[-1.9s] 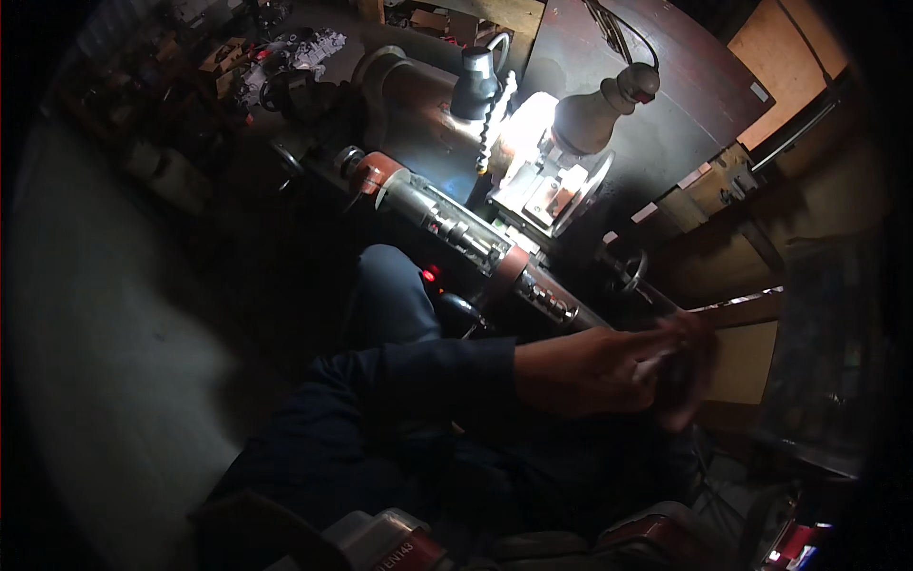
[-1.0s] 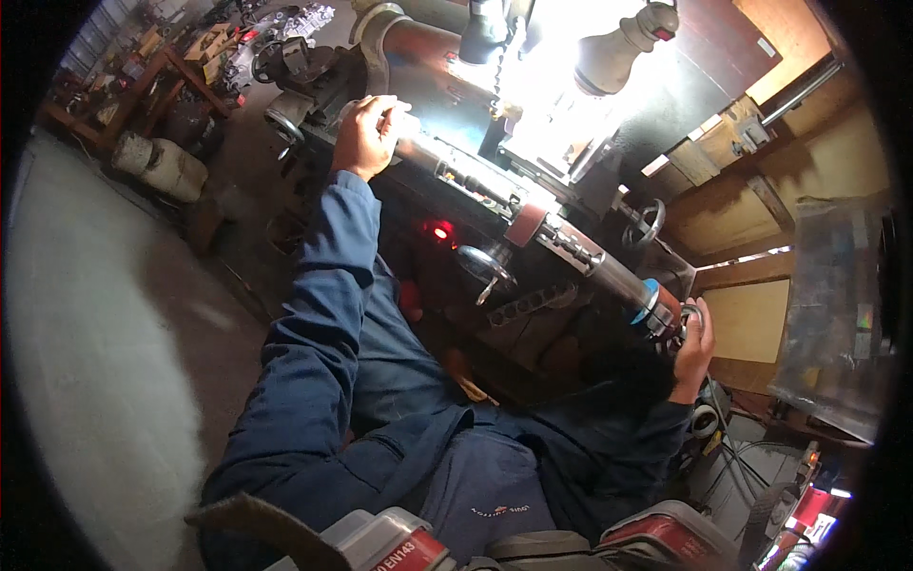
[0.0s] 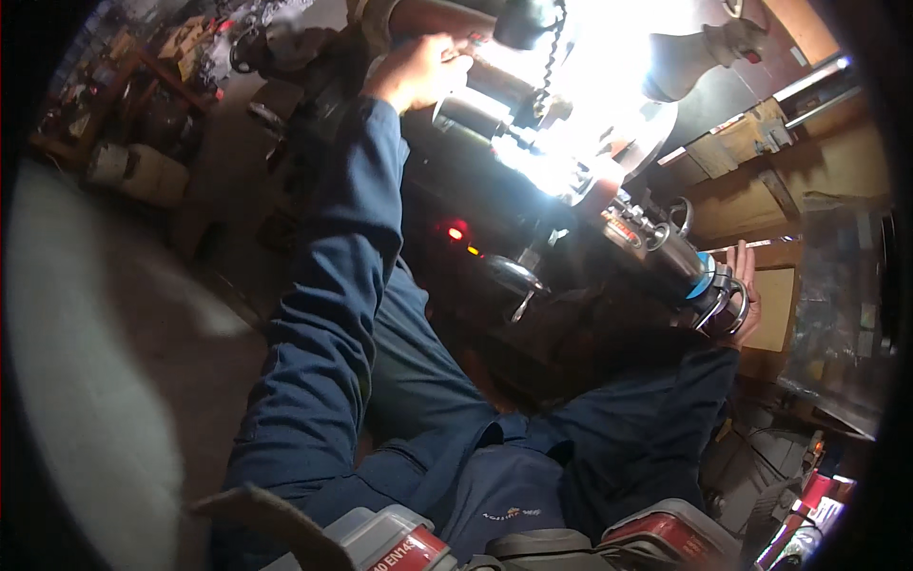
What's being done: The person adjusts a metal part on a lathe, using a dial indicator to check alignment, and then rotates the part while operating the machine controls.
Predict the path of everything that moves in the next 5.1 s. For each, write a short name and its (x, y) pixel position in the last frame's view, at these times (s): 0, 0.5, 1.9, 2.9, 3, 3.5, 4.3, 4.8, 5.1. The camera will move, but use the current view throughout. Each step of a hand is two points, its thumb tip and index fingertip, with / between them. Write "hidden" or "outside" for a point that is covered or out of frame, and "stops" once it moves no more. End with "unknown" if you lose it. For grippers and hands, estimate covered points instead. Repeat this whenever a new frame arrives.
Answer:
red work cradle with tailstock: (599, 194) (602, 196) (604, 196) (603, 199) (605, 198) (610, 202) (574, 197) (539, 198) (555, 198)
left hand: (468, 62)/(458, 54) (482, 65)/(467, 67) (478, 63)/(466, 57) (489, 60)/(475, 59) (490, 60)/(476, 59) (487, 61)/(470, 62) (449, 64)/(444, 65) (434, 61)/(424, 68) (443, 62)/(432, 68)
right hand: (756, 283)/(747, 248) (755, 291)/(742, 256) (753, 276)/(741, 256) (753, 283)/(741, 255) (750, 282)/(738, 254) (762, 291)/(750, 278) (691, 249)/(675, 250) (680, 235)/(672, 233) (680, 238)/(674, 230)

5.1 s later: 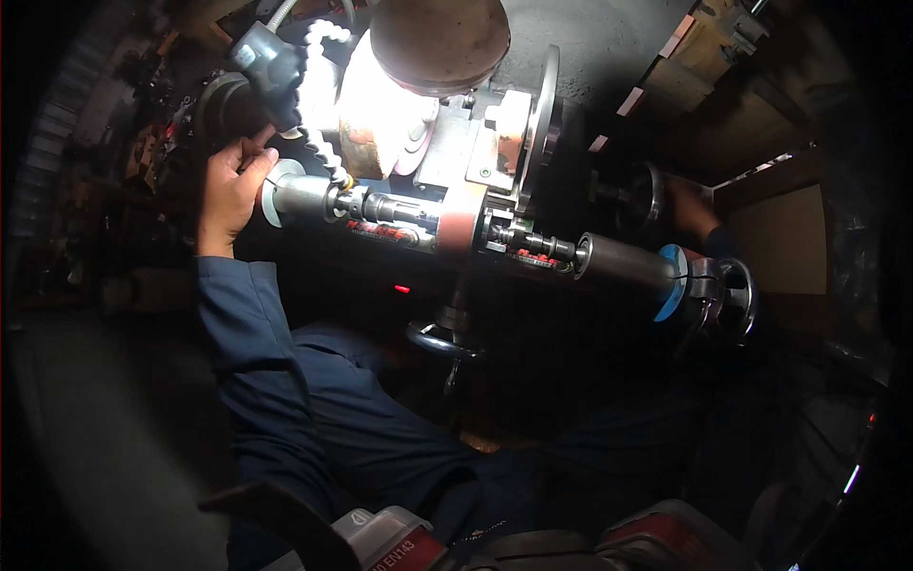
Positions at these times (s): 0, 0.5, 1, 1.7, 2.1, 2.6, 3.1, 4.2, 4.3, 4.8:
chrome spindle handwheel: (736, 301) (736, 301) (736, 301) (736, 301) (736, 301) (736, 301) (736, 301) (728, 279) stops
steel camshaft: (445, 221) (445, 221) (445, 221) (445, 221) (445, 221) (445, 221) (445, 221) (491, 193) (495, 191) (485, 205)
red work cradle with tailstock: (458, 230) (454, 228) (442, 232) (462, 222) (457, 222) (466, 220) (471, 215) (514, 212) (515, 212) (514, 220)
small dark feed handwheel: (648, 196) (633, 194) (628, 193) (642, 194) (634, 194) (639, 189) (641, 187) hidden hidden hidden
left hand: (257, 167)/(254, 178) (259, 162)/(260, 159) (253, 164)/(252, 169) (264, 150)/(260, 153) (262, 151)/(259, 153) (263, 150)/(258, 149) (266, 146)/(260, 147) (266, 172)/(254, 148) (264, 172)/(247, 150) (270, 169)/(255, 148)
right hand: (651, 194)/(641, 186) (641, 197)/(632, 175) (649, 207)/(635, 203) (649, 176)/(641, 174) (615, 230)/(607, 227) (656, 171)/(652, 168) (670, 172)/(666, 165) (759, 226)/(747, 215) (758, 222)/(745, 211) (789, 225)/(784, 213)

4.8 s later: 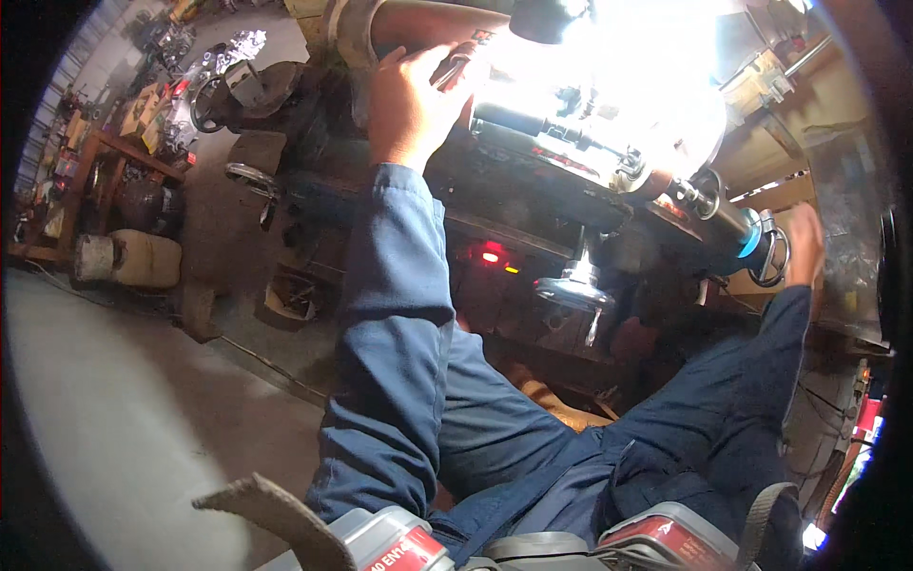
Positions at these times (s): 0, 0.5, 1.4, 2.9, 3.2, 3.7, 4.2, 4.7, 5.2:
steel camshaft: (638, 167) (634, 165) (644, 173) (637, 172) (644, 172) (645, 173) (645, 175) (627, 178) (606, 183)
red work cradle with tailstock: (653, 184) (652, 182) (661, 187) (655, 186) (662, 185) (662, 186) (663, 185) (641, 191) (634, 185)
left hand: (481, 67)/(453, 46) (473, 69)/(444, 48) (470, 68)/(441, 50) (459, 68)/(442, 46) (466, 71)/(446, 47) (457, 65)/(444, 47) (457, 59)/(444, 50) (254, 62)/(286, 54) (338, 36)/(381, 48)
right hand: (804, 222)/(799, 216) (793, 237)/(764, 229) (801, 246)/(778, 229) (813, 249)/(807, 240) (783, 250)/(787, 246) (776, 270)/(787, 268) (786, 263)/(784, 262) (788, 253)/(782, 251) (785, 257)/(780, 251)

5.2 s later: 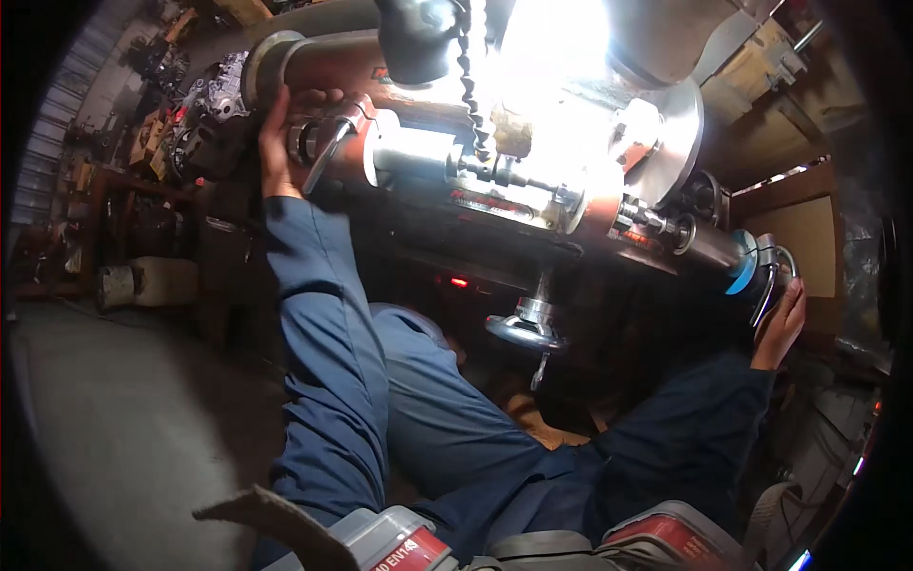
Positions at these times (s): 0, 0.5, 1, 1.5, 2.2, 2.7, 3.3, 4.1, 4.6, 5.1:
steel camshaft: (581, 198) (584, 197) (580, 195) (624, 167) (638, 162) (577, 192) stops
red work cradle with tailstock: (602, 207) (605, 208) (601, 205) (622, 196) (657, 181) (600, 207) stops
left hand: (266, 94)/(312, 94) (259, 93)/(303, 86) (211, 116)/(249, 96) (302, 93)/(322, 85) (268, 113)/(281, 98) (357, 206)/(366, 210) (385, 204)/(383, 215) (387, 214)/(396, 217) (280, 331)/(267, 326) (326, 301)/(323, 293)
right hand: (795, 282)/(790, 270) (797, 281)/(792, 272) (796, 281)/(790, 272) (793, 232)/(788, 245) (794, 230)/(787, 238) (420, 256)/(402, 255) (401, 217)/(391, 225) (417, 222)/(411, 232) (524, 464)/(512, 430) (574, 408)/(576, 388)

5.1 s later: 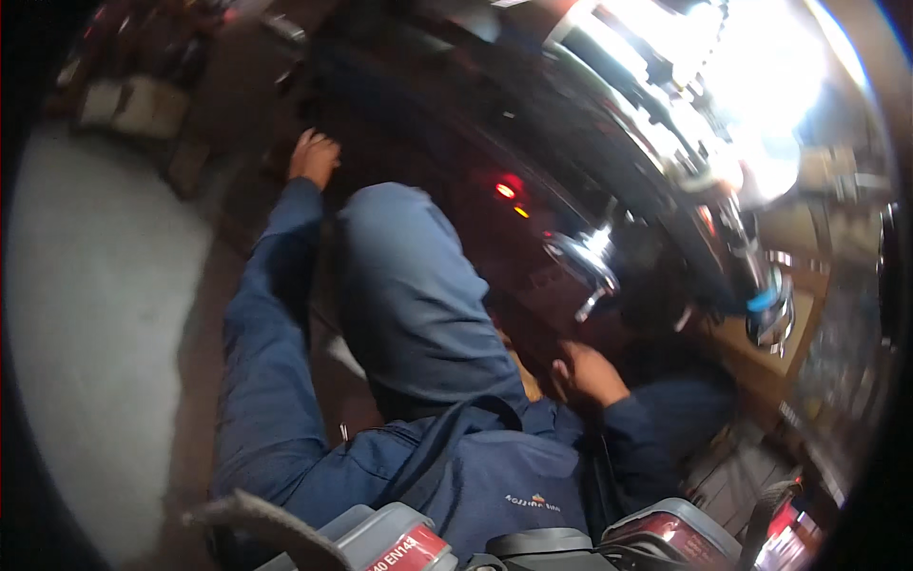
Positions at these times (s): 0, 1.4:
left hand: (335, 160)/(335, 150) (567, 149)/(567, 128)
right hand: (559, 361)/(564, 342) (524, 261)/(511, 259)

